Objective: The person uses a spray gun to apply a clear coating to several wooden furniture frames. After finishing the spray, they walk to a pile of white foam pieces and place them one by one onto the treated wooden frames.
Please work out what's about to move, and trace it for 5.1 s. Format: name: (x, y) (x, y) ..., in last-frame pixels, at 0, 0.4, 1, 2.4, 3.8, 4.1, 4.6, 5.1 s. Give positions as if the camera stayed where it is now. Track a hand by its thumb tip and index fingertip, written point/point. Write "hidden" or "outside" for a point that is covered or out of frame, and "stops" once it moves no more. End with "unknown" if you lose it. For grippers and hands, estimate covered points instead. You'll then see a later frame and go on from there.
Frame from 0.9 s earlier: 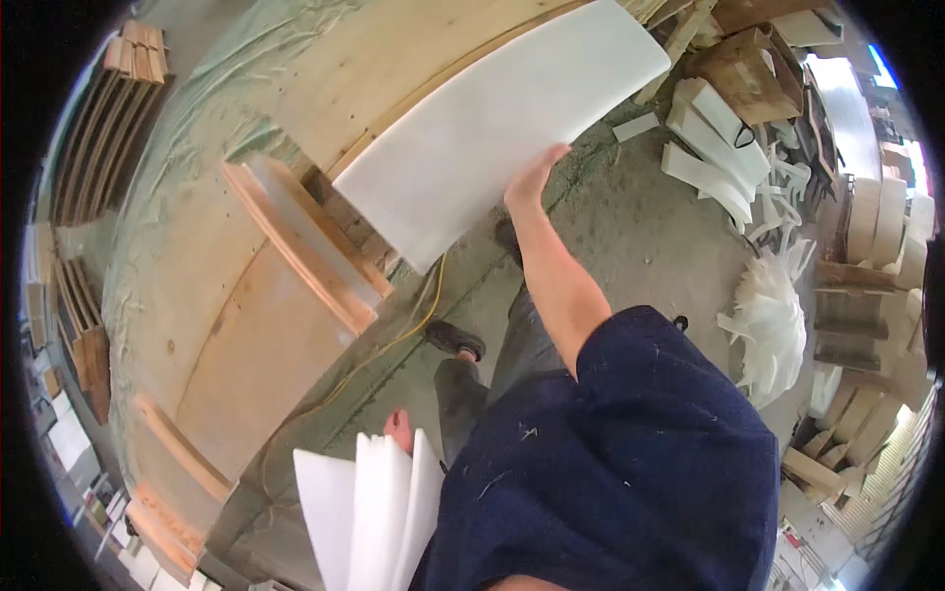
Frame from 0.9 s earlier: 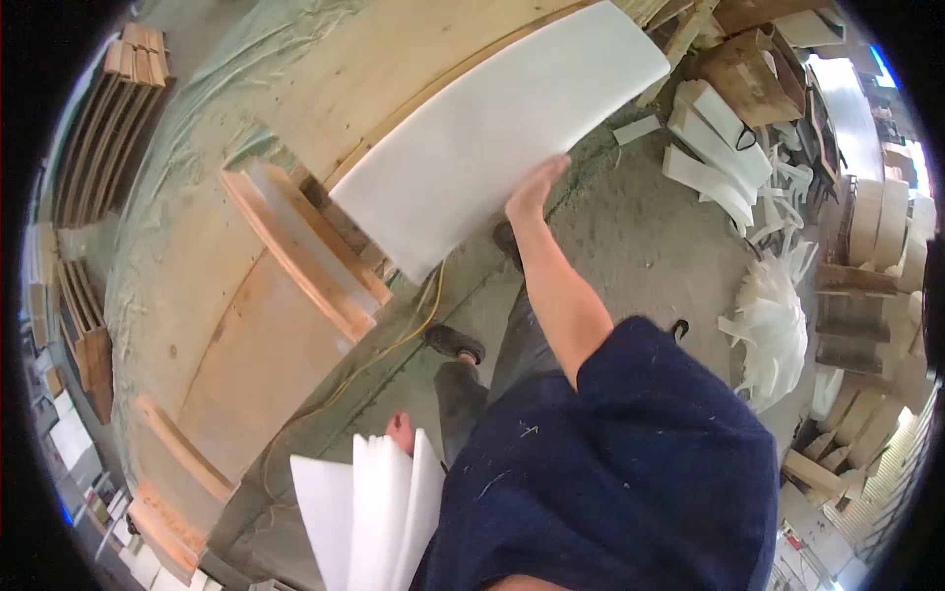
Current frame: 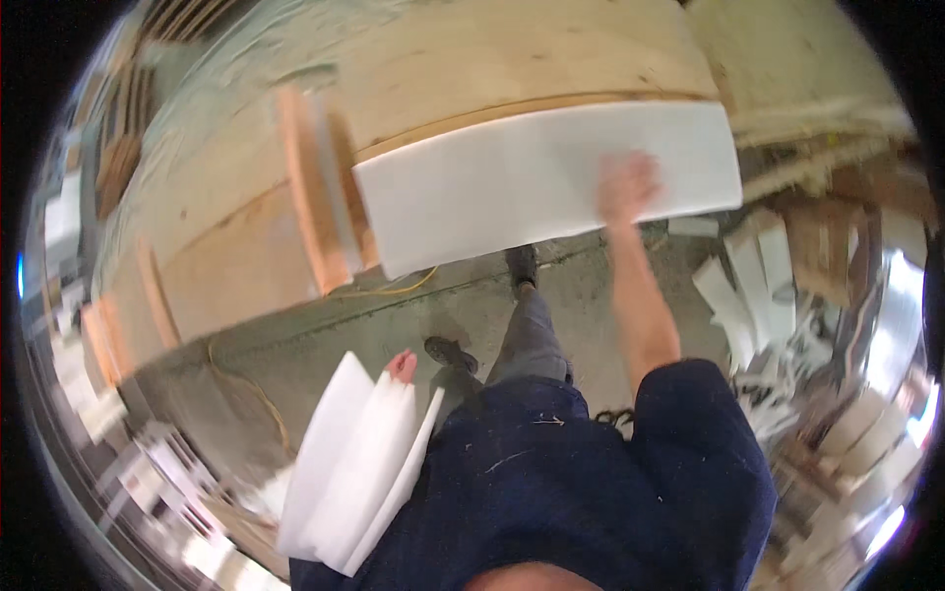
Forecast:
stack of white foam sheets: (359, 465) (401, 497) (328, 577) (224, 483) (243, 451) (242, 446) (222, 434) (188, 423)
curved white foam sheet: hidden hidden (319, 553) (130, 376) (203, 315) (204, 310) (201, 312) (217, 301)
left hand: (411, 357)/(410, 353) (381, 404)/(381, 394) (187, 523)/(166, 507) (143, 404)/(145, 391) (195, 323)/(200, 322) (198, 323)/(200, 320) (194, 312)/(185, 295) (210, 319)/(199, 299)
right hand: (602, 157)/(636, 145) outside/(343, 580) (308, 558)/(319, 547) (83, 338)/(84, 315) (206, 305)/(207, 285) (209, 299)/(213, 278) (195, 297)/(202, 279) (225, 272)/(239, 254)

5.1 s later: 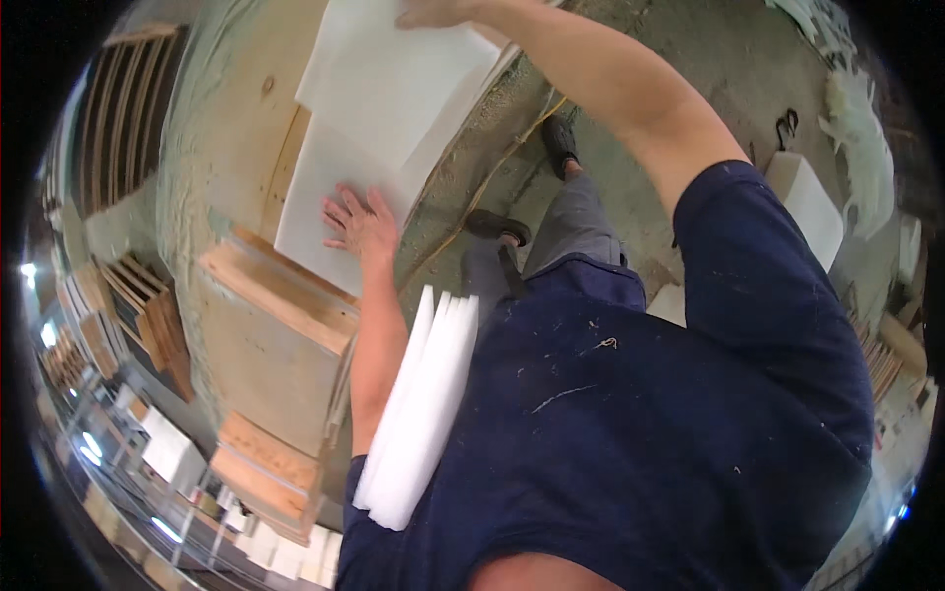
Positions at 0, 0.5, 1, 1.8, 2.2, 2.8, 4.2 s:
stack of white foam sheets: (419, 409) (409, 406) (487, 315) (602, 223) (605, 210) (590, 245) (411, 437)
curved white foam sheet: (381, 126) (377, 131) (403, 74) (465, 17) (461, 16) (440, 52) (388, 128)
left hand: (374, 190)/(336, 186) (401, 179)/(352, 171) (533, 49)/outside (553, 18)/outside (566, 17)/outside (432, 21)/(389, 22) (399, 235)/(371, 208)
right hand: (399, 21)/(406, 7) (423, 37)/(438, 11) outside outside outside outside (431, 132)/(483, 92)

